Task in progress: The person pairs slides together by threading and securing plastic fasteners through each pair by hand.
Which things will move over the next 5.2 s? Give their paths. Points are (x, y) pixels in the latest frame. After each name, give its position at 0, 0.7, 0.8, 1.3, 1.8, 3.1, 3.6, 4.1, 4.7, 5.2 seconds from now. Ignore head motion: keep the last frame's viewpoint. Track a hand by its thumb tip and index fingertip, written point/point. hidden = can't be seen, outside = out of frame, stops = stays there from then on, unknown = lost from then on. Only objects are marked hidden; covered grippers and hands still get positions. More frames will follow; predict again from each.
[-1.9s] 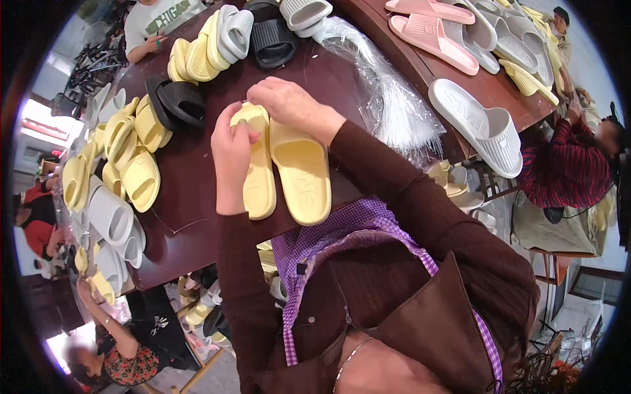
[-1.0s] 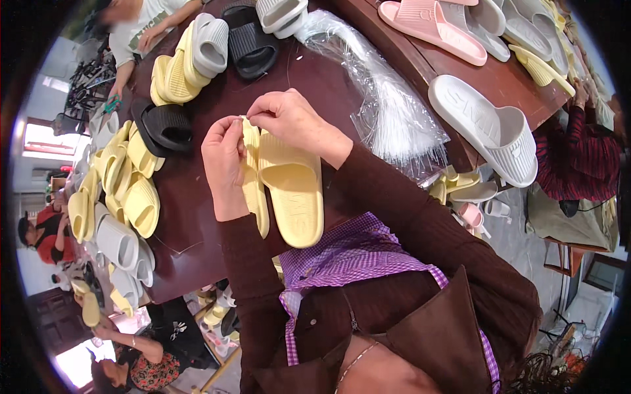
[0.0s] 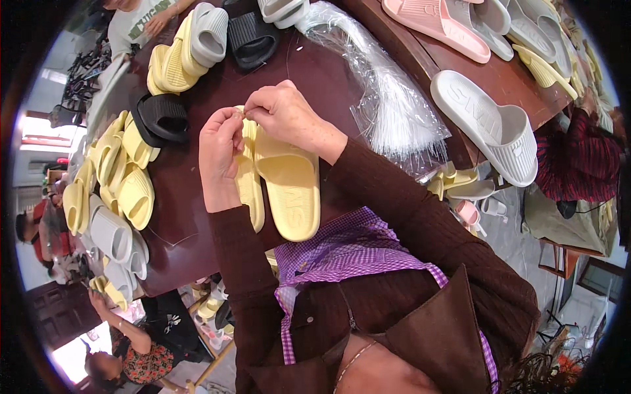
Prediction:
yellow ribbed slide: (247, 172) (236, 181) (236, 181) (236, 181) (250, 160) (447, 6) (454, 27) (445, 39) stops
yellow ribbed slide: (289, 179) (289, 179) (289, 179) (289, 179) (292, 118) outside (487, 31) stops
yellow ribbed slide: (135, 195) (135, 195) (135, 195) (135, 195) (135, 195) (135, 195) (135, 195) (141, 191) (225, 227) (251, 174)
yellow ribbed slide: hidden hidden hidden hidden hidden hidden hidden hidden (130, 199) (140, 181)
thin clear plastic fastener: (242, 109) (242, 114) (240, 113) (261, 100) (247, 87) hidden hidden hidden hidden hidden
left hand: (237, 113)/(239, 112) (241, 117)/(242, 117) (241, 117)/(243, 115) (201, 161)/(203, 156) (208, 149)/(217, 146) (213, 157)/(220, 152) (159, 192)/(161, 189) (150, 211)/(151, 206) (207, 257)/(205, 243) (148, 192)/(152, 199)
right hand: (252, 112)/(252, 111) (251, 114)/(251, 114) (251, 113)/(251, 112) (277, 162)/(276, 157) (258, 143)/(267, 134) outside outside (269, 128)/(271, 111) (232, 178)/(220, 164) (281, 169)/(274, 156)

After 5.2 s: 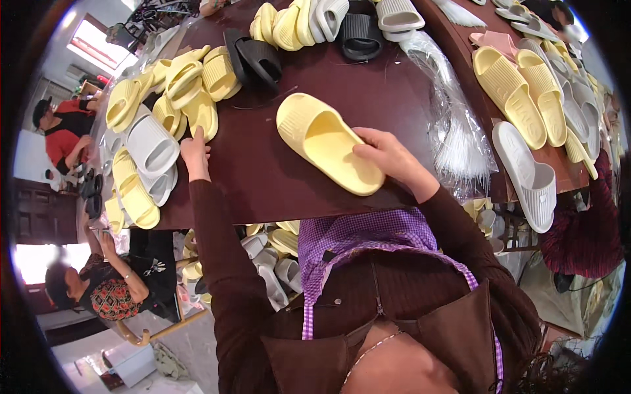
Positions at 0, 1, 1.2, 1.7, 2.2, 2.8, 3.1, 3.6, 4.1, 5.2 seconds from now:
yellow ribbed slide: (328, 144) (324, 152) (305, 145) (318, 155) stops
yellow ribbed slide: (200, 112) (260, 139) (346, 121) (369, 135) stops
left hand: (201, 127)/(200, 136) (272, 196)/(271, 187) (345, 187)/(343, 176) (297, 94)/(288, 95) (208, 114)/(208, 110) (200, 276)/(196, 276) (268, 200)/(263, 190) (438, 168)/(443, 159) (413, 163)/(416, 157) (249, 184)/(253, 193)
right hand: (357, 150)/(352, 138) (348, 169)/(347, 139) (370, 157)/(372, 125) (391, 156)/(394, 132) (406, 167)/(408, 154) (433, 152)/(430, 142) (439, 154)/(442, 151) (446, 165)/(449, 165) (442, 146)/(445, 134) (451, 141)/(460, 118)

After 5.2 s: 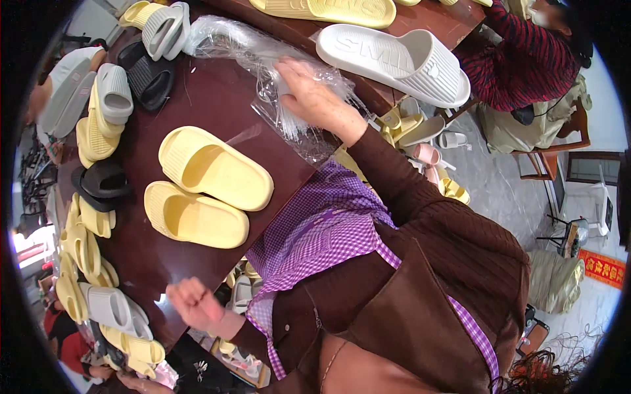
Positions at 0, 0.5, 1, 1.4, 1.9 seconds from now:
thin clear plastic fastener: hidden (206, 271) (227, 216) (224, 197) (213, 254)
left hand: (169, 294)/(177, 298) (179, 285)/(178, 282) (224, 235)/(224, 231) (214, 243)/(214, 239) (222, 262)/(224, 257)
right hand: (288, 93)/(278, 66) (274, 131)/(260, 118) (224, 187)/(222, 186) (219, 132)/(222, 141) (208, 171)/(198, 168)

